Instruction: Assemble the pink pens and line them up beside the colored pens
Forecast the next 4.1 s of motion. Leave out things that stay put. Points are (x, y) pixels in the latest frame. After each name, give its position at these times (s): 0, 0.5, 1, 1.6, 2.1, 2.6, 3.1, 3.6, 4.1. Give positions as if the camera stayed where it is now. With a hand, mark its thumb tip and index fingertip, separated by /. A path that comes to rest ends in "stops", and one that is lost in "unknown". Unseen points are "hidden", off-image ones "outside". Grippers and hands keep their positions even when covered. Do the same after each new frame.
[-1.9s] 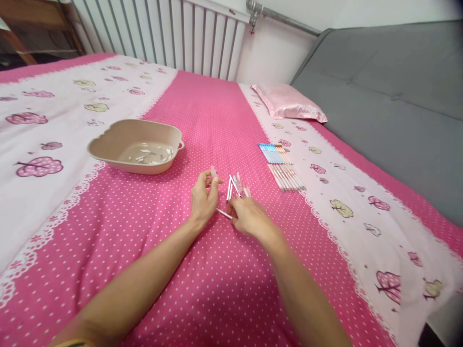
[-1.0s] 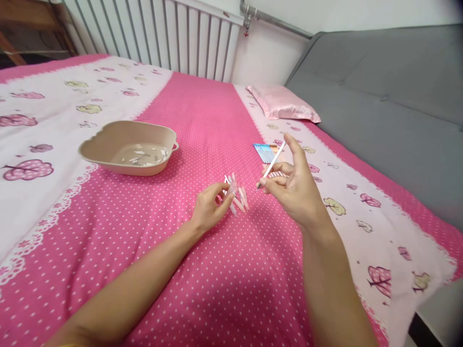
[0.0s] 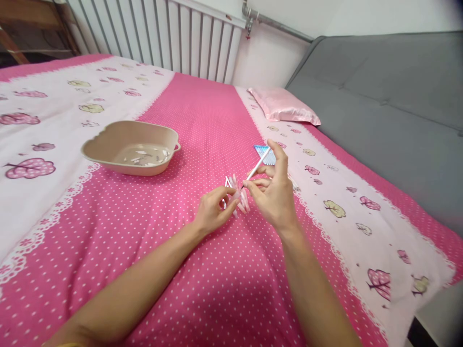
translucent pink pen front barrel: (237, 195) (235, 194) (235, 194) (231, 191) (226, 185) (225, 185) (229, 188) (236, 195) (237, 196)
white pen refill: (257, 166) (252, 169) (248, 169) (236, 180) (229, 174) (228, 174) (234, 178) (243, 186) (244, 187)
pink pen rear barrel: (246, 199) (246, 199) (246, 199) (246, 199) (246, 199) (244, 195) (260, 167) (272, 161) (265, 162)
left hand: (238, 199)/(237, 196) (237, 198)/(236, 196) (237, 198)/(236, 195) (235, 196)/(235, 192) (229, 190)/(228, 187) (227, 188)/(226, 187) (232, 193)/(231, 191) (236, 199)/(236, 196) (238, 200)/(238, 197)
right hand: (250, 180)/(273, 139) (249, 179)/(262, 144) (248, 181)/(255, 146) (248, 184)/(232, 165) (257, 190)/(252, 184) (245, 204)/(248, 201) (256, 176)/(258, 174) (260, 170)/(263, 169) (256, 172)/(258, 170)

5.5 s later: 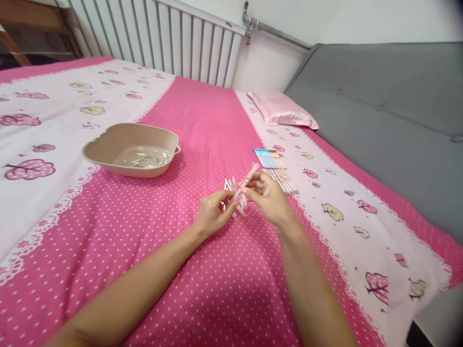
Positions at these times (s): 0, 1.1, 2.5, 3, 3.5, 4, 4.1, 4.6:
right hand: (241, 187)/(246, 181) (241, 188)/(247, 180) (242, 188)/(245, 177) (238, 186)/(247, 182) (243, 189)/(243, 176) (239, 187)/(243, 180) (239, 187)/(243, 180) (239, 188)/(246, 169)

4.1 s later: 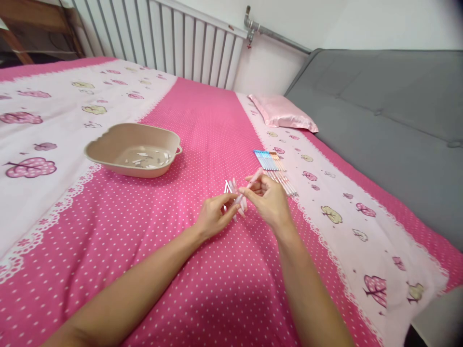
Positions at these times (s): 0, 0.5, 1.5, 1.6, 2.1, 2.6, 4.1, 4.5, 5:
right hand: (240, 188)/(244, 181) (240, 189)/(248, 171) (249, 183)/(253, 165) (248, 183)/(253, 167) (246, 182)/(254, 171) (253, 183)/(256, 157) (253, 181)/(254, 160) (250, 182)/(256, 167) (250, 184)/(254, 159)

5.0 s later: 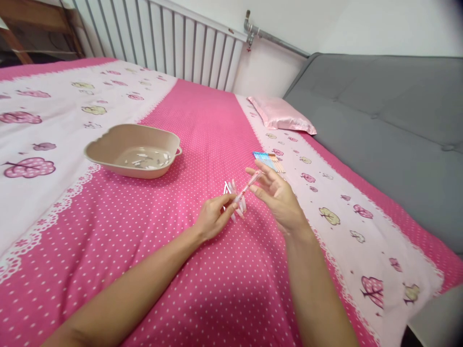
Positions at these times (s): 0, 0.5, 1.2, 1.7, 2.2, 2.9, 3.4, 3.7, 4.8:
pink pen rear barrel: (252, 179) (253, 180) (252, 179) (253, 180) (251, 179) (249, 179) (249, 179) (248, 180) (242, 176)
right hand: (250, 186)/(254, 161) (250, 182)/(253, 167) (251, 184)/(253, 162) (248, 181)/(252, 170) (247, 185)/(249, 163) (246, 185)/(248, 168) (245, 185)/(245, 171) (241, 187)/(247, 171) (238, 191)/(239, 176)

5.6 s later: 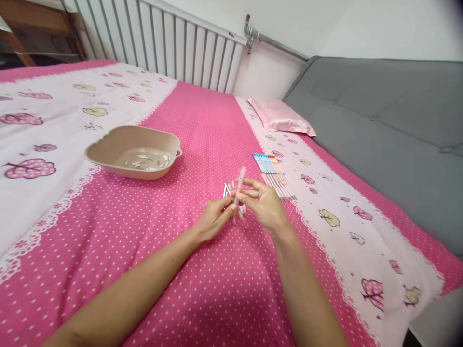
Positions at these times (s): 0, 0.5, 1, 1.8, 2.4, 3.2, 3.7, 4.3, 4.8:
translucent pink pen front barrel: (237, 200) (237, 200) (237, 199) (220, 189) (218, 188) (236, 183) (271, 191) stops
pink pen rear barrel: (241, 178) (240, 177) (239, 178) (207, 167) (202, 166) (218, 161) (263, 177) stops
left hand: (237, 205)/(239, 213) (237, 205)/(235, 216) (238, 206)/(237, 213) (223, 189)/(227, 192) (222, 188)/(223, 192) (224, 188)/(224, 188) (222, 188)/(224, 192) stops
right hand: (235, 193)/(237, 182) (234, 193)/(237, 181) (233, 193)/(235, 182) (229, 205)/(227, 202) (226, 205)/(225, 204) (241, 192)/(240, 191) (274, 200)/(273, 199) stops

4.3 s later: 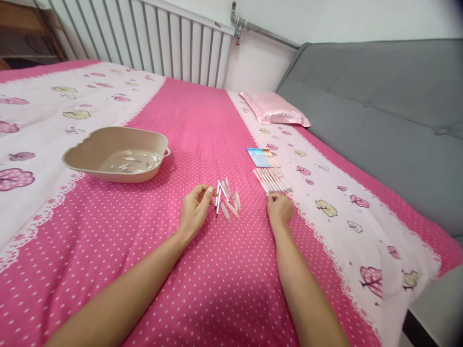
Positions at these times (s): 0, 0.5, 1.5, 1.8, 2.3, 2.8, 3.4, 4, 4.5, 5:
translucent pink pen front barrel: (225, 211) (225, 211) (225, 211) (225, 211) (225, 211) (224, 210) (220, 195) (213, 189) (212, 188) (216, 192)
white pen refill: (218, 200) (218, 200) (218, 200) (218, 200) (218, 200) (218, 200) (218, 200) (218, 200) (217, 202) (241, 178)
left hand: (213, 187)/(216, 192) (214, 188)/(216, 193) (212, 188)/(213, 192) (212, 189)/(212, 192) (212, 191)/(212, 193) (212, 192)/(212, 193) (218, 200)/(223, 193) (213, 192)/(213, 190) (213, 192)/(213, 189) (218, 195)/(218, 192)
right hand: (270, 195)/(271, 196) (268, 193)/(269, 197) (262, 190)/(262, 189) (243, 195)/(245, 193) (238, 200)/(238, 195) (225, 213)/(229, 208) (222, 196)/(222, 194) (222, 199)/(224, 198) (216, 215)/(220, 204) (233, 189)/(252, 162)

